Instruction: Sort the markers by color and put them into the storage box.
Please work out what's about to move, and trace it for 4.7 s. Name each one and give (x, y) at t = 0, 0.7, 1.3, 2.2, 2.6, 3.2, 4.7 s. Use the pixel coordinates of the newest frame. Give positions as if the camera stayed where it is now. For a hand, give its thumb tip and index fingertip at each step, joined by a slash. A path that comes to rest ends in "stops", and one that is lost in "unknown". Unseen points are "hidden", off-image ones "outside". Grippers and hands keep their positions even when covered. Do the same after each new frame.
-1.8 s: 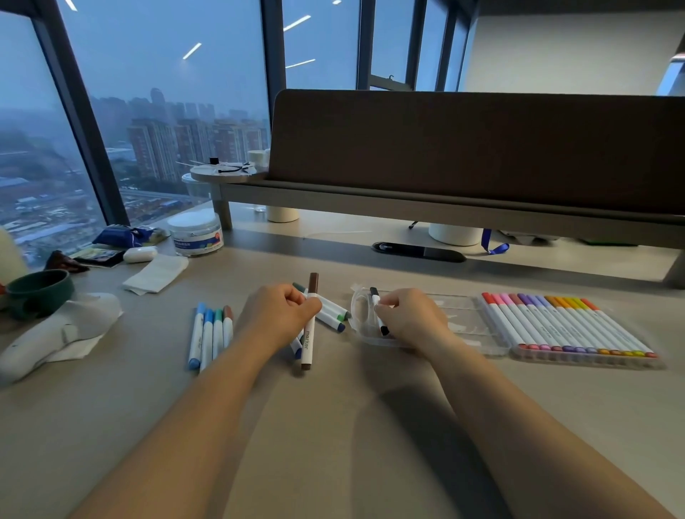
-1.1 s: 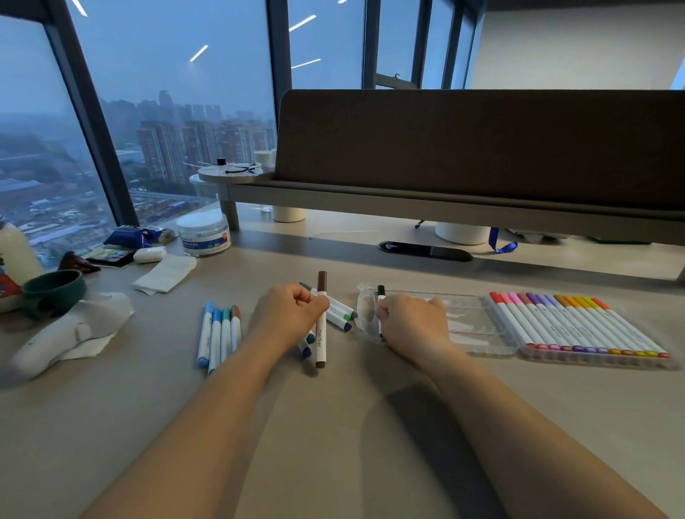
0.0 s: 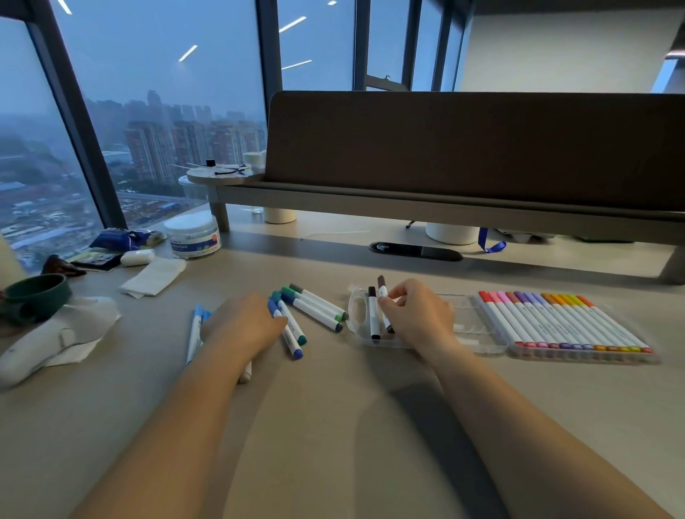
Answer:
light brown marker: (224, 327) (224, 327) (224, 327) (207, 335) (216, 325) (282, 292) (396, 313)
navy marker: (314, 312) (314, 312) (314, 312) (290, 309) (283, 308) (364, 272) (414, 307)
left hand: (278, 306)/(264, 316) (297, 317)/(277, 326) (254, 304)/(247, 311) (236, 324)/(219, 331) (242, 311)/(230, 334) (292, 286)/(293, 303) (394, 314)/(392, 291)
right hand: (386, 291)/(391, 292) (390, 295)/(388, 291) (392, 301)/(384, 306) (249, 314)/(256, 317) (324, 293)/(322, 295) (377, 275)/(377, 290) (414, 302)/(405, 295)

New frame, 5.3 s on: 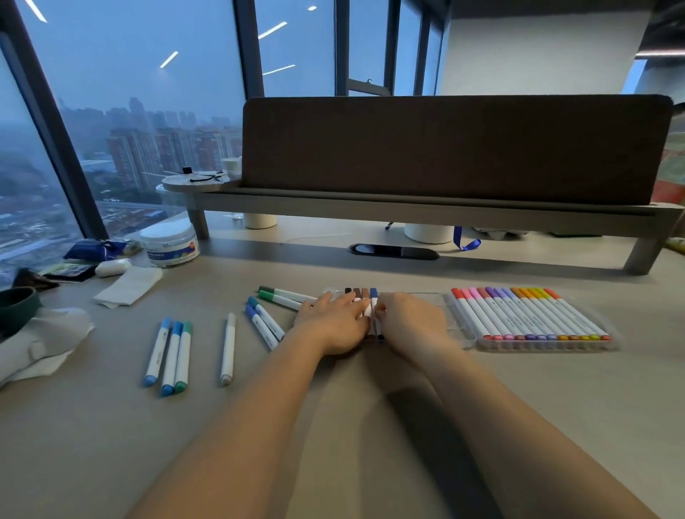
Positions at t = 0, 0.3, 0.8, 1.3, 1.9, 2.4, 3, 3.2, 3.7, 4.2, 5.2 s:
dark teal marker: (269, 319) (269, 319) (269, 319) (269, 319) (269, 319) (269, 319) (269, 319) (269, 319) (254, 314) (314, 296) (392, 306)
green marker: (281, 301) (281, 301) (281, 301) (281, 301) (281, 301) (281, 301) (281, 301) (260, 307) (254, 301) (317, 280) (401, 296)
mint green marker: (183, 356) (183, 356) (183, 356) (191, 342) (210, 310) (258, 272) (278, 298) (268, 299) (293, 284) (323, 266) (401, 277)
light blue marker: (157, 352) (157, 352) (158, 339) (165, 339) (174, 308) (189, 307) (221, 329) (223, 329) (225, 319) (221, 331) (221, 331)
left hand: (366, 311)/(368, 298) (308, 300)/(310, 296) (168, 340)/(155, 340) (165, 340)/(153, 345) (164, 329)/(166, 327) (179, 324)/(178, 318) (221, 331)/(215, 328) (226, 327)/(219, 323) (218, 321)/(212, 321) (307, 282)/(310, 286) (386, 298)/(384, 296)
right hand: (385, 309)/(381, 311) (374, 309)/(371, 311) (218, 328)/(220, 331) (206, 336)/(211, 334) (208, 312)/(211, 307) (261, 284)/(263, 285) (293, 304)/(300, 303) (276, 311)/(289, 309) (276, 315)/(283, 313) (312, 290)/(324, 309) (391, 303)/(398, 301)

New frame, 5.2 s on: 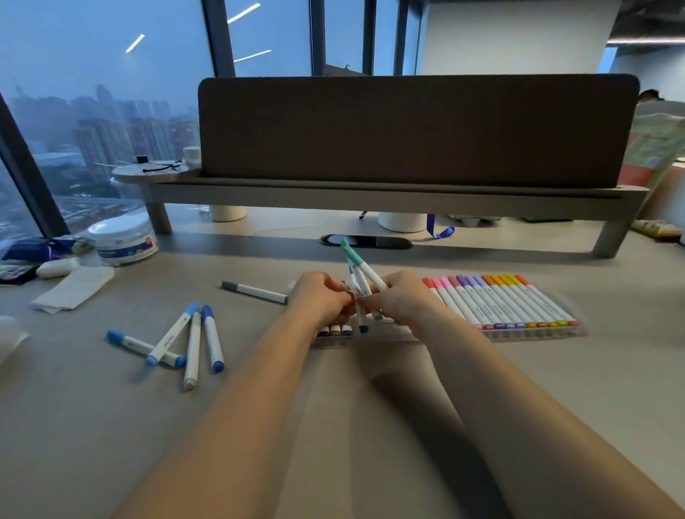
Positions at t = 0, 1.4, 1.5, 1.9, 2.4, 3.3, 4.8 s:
green marker: (366, 289) (371, 299) (371, 300) (361, 299) (363, 304) stops
mint green marker: (367, 269) (385, 263) (381, 264) (379, 268) (388, 281) (374, 305) (375, 308)
royal blue marker: (213, 339) (213, 339) (213, 339) (213, 339) (213, 339) (213, 339) (198, 340)
medium blue marker: (146, 349) (146, 349) (146, 349) (146, 349) (146, 349) (146, 349) (180, 337)
left hand: (352, 292)/(350, 289) (357, 304)/(358, 282) (356, 303)/(360, 280) (357, 299)/(365, 285) (369, 305)/(365, 288) (368, 304)/(366, 286) (173, 330)/(162, 323)
right hand: (357, 296)/(365, 294) (369, 294)/(385, 300) (366, 294)/(383, 298) (366, 289)/(379, 296) (385, 273)/(384, 284) (369, 291)/(378, 298) (182, 337)/(213, 341)

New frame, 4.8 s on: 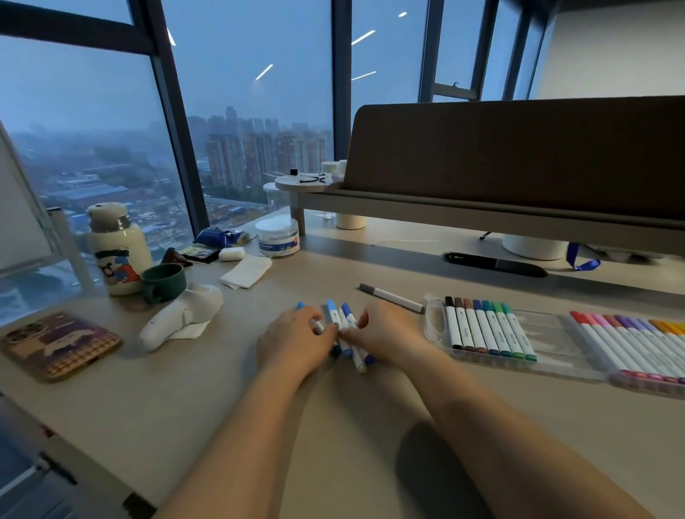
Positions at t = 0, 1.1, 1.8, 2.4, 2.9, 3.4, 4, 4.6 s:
royal blue marker: (356, 332) (418, 332) (554, 322) (549, 327) (538, 332) (556, 336) stops
light blue marker: (337, 325) (389, 343) (446, 322) (518, 325) (518, 327) (541, 309) (553, 327) (550, 332)
medium blue marker: (317, 326) (391, 325) (448, 293) (504, 293) (503, 298) (517, 294) stops
left hand: (333, 319)/(320, 311) (393, 331)/(381, 348) (440, 304)/(439, 325) (511, 304)/(507, 316) (511, 306)/(505, 317) (529, 306)/(522, 312) (511, 289)/(517, 302) (507, 290)/(516, 303)
right hand: (338, 326)/(359, 335) (404, 323)/(417, 339) (533, 303)/(532, 326) (531, 313)/(537, 324) (523, 319)/(530, 324) (532, 292)/(531, 312) (541, 317)/(540, 321) (540, 323)/(545, 327)

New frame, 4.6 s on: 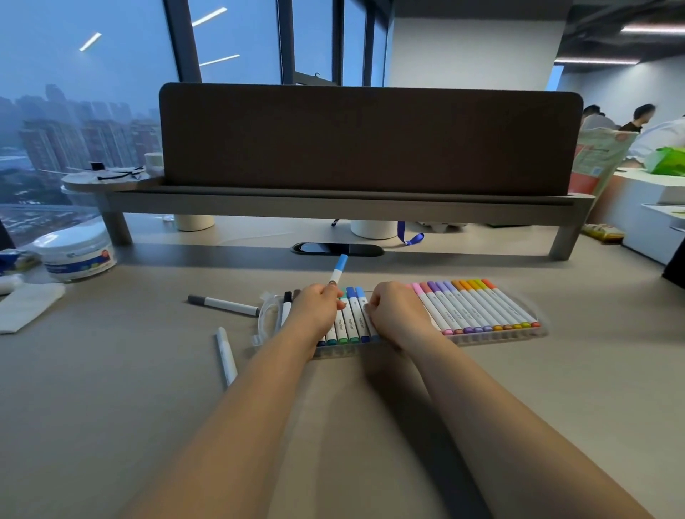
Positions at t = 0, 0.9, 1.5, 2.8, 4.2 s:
medium blue marker: (334, 279) (379, 308) (372, 303) (376, 310) (376, 310)
dark grey marker: (225, 305) (225, 305) (225, 305) (286, 253) (385, 310)
pale grey marker: (227, 357) (227, 357) (227, 357) (216, 318) (349, 288)
left hand: (330, 278)/(342, 289) (371, 315)/(370, 296) (347, 309)/(345, 295) (213, 293)/(222, 316) (352, 286)/(347, 287)
right hand: (368, 303)/(372, 306) (376, 289)/(377, 294) (375, 302)/(375, 301) (293, 270)/(290, 282) (393, 306)/(390, 316)

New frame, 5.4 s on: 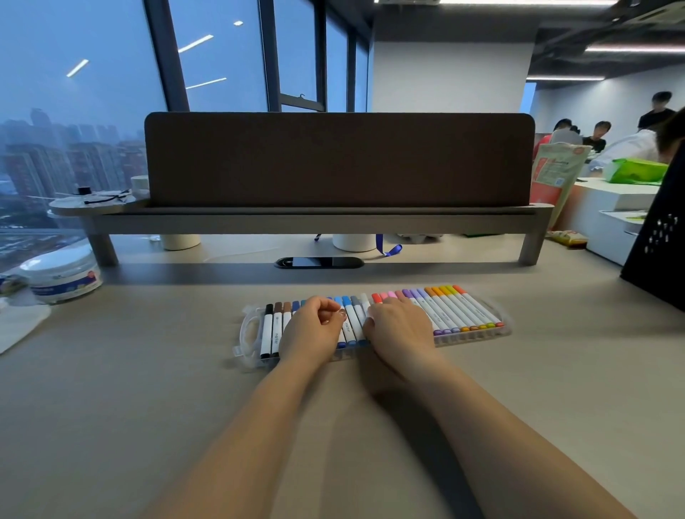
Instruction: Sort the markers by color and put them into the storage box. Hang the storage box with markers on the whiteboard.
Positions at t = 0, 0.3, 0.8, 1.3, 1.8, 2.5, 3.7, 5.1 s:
clear plastic marker storage box: (378, 323) (378, 323) (378, 323) (381, 323) (366, 307) (378, 279) (354, 290) hidden
left hand: (342, 310)/(338, 305) (342, 310)/(339, 305) (333, 311)/(332, 304) (278, 326)/(244, 315) (258, 251)/(267, 243) (373, 269)/(382, 239) (320, 226)/(316, 204) unknown
right hand: (368, 311)/(370, 314) (368, 309)/(371, 312) (376, 312)/(375, 307) (462, 316)/(499, 315) (471, 252)/(470, 246) (376, 241)/(390, 227) (389, 221)/(399, 203) unknown

